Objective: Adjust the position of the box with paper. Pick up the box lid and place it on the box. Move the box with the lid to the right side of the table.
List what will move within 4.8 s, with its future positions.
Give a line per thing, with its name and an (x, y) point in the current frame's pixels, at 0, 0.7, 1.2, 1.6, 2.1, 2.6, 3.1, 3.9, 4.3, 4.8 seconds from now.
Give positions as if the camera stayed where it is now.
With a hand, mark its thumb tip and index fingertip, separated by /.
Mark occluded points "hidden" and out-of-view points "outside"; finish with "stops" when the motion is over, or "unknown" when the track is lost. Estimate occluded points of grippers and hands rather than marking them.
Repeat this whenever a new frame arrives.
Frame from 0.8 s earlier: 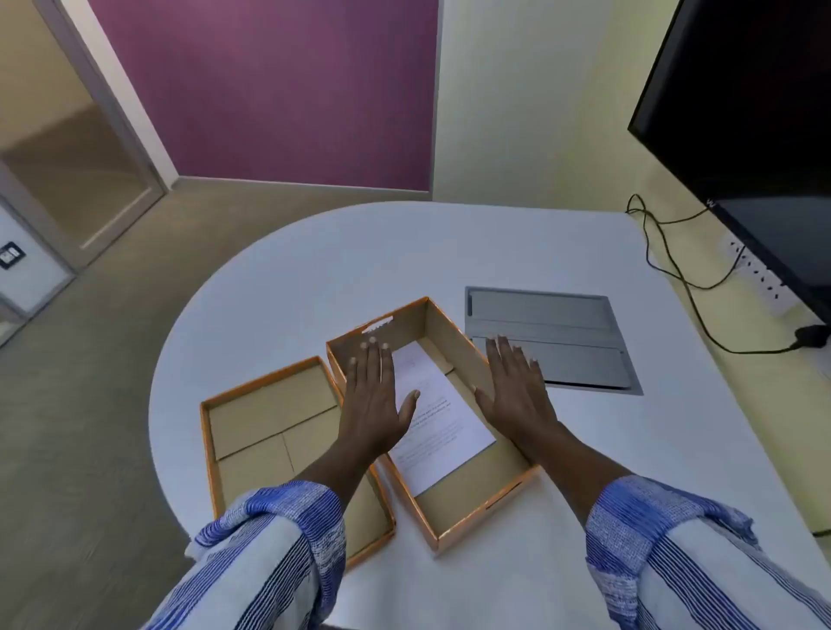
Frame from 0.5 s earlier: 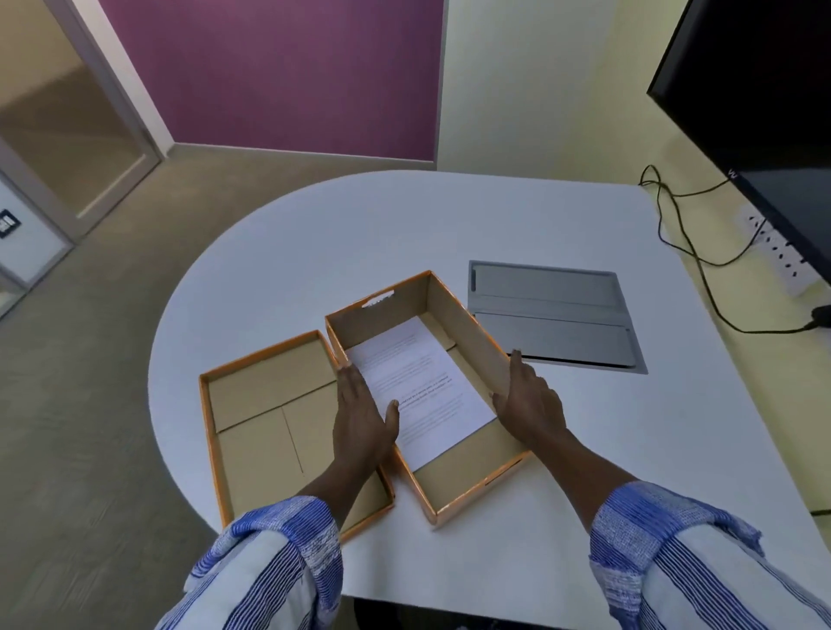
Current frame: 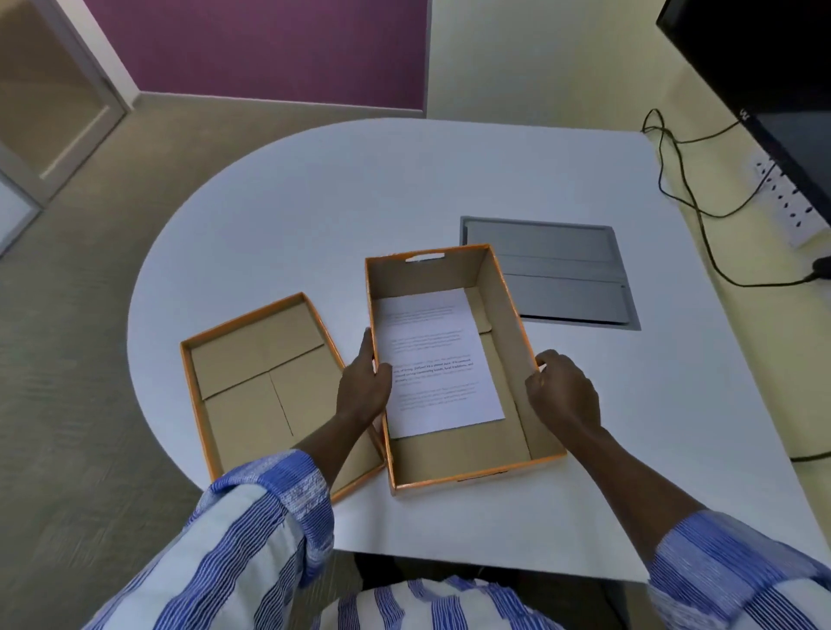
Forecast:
orange cardboard box with paper: (454, 368) (490, 394) stops
orange box lid: (275, 400) (275, 400) (272, 407) (270, 378) (278, 308) (430, 323) (490, 371) stops
left hand: (382, 362)/(368, 323) (346, 363)/(328, 351) (222, 457)/(204, 454) (203, 378)/(205, 397) (252, 330)/(268, 350) (356, 327)/(357, 350) (421, 355)/(398, 364) (453, 425)/(399, 384) (458, 350)/(416, 313) (461, 321)/(428, 284)
right hand: (538, 376)/(539, 366) (422, 363)/(432, 335) (325, 419)/(352, 391) (257, 391)/(276, 381) (286, 298)/(287, 308) (508, 296)/(500, 307) (542, 373)/(553, 374) (521, 427)/(566, 394) (506, 349)/(546, 315) (489, 319)/(522, 290)

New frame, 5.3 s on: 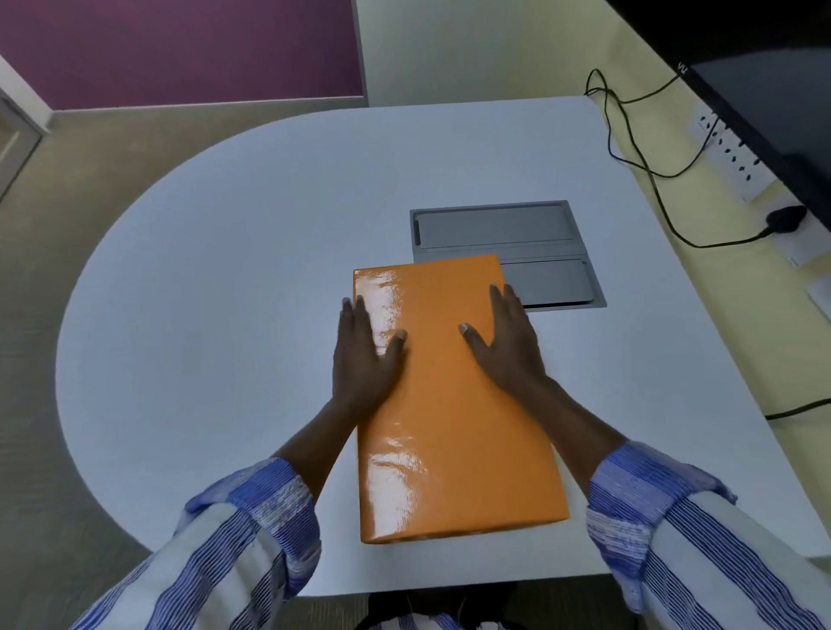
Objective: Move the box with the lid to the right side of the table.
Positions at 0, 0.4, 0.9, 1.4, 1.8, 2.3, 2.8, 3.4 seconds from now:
orange cardboard box with paper: (451, 403) (456, 403) (612, 391) (678, 415) (695, 416) (730, 415) (774, 413) (747, 411)
orange box lid: (451, 394) (455, 392) (603, 381) (667, 407) (689, 408) (729, 406) (790, 401) (780, 394)
left hand: (402, 330)/(360, 298) (358, 352)/(398, 358) (507, 335)/(542, 345) (574, 357)/(596, 368) (564, 355)/(599, 364) (606, 351)/(622, 361) (671, 342)/(649, 361) (600, 345)/(580, 350)
right hand: (464, 324)/(497, 288) (515, 347)/(502, 366) (666, 337)/(646, 352) (735, 358)/(708, 378) (614, 396)/(635, 347) (651, 395)/(666, 348) (709, 389)/(723, 344) (622, 370)/(640, 330)

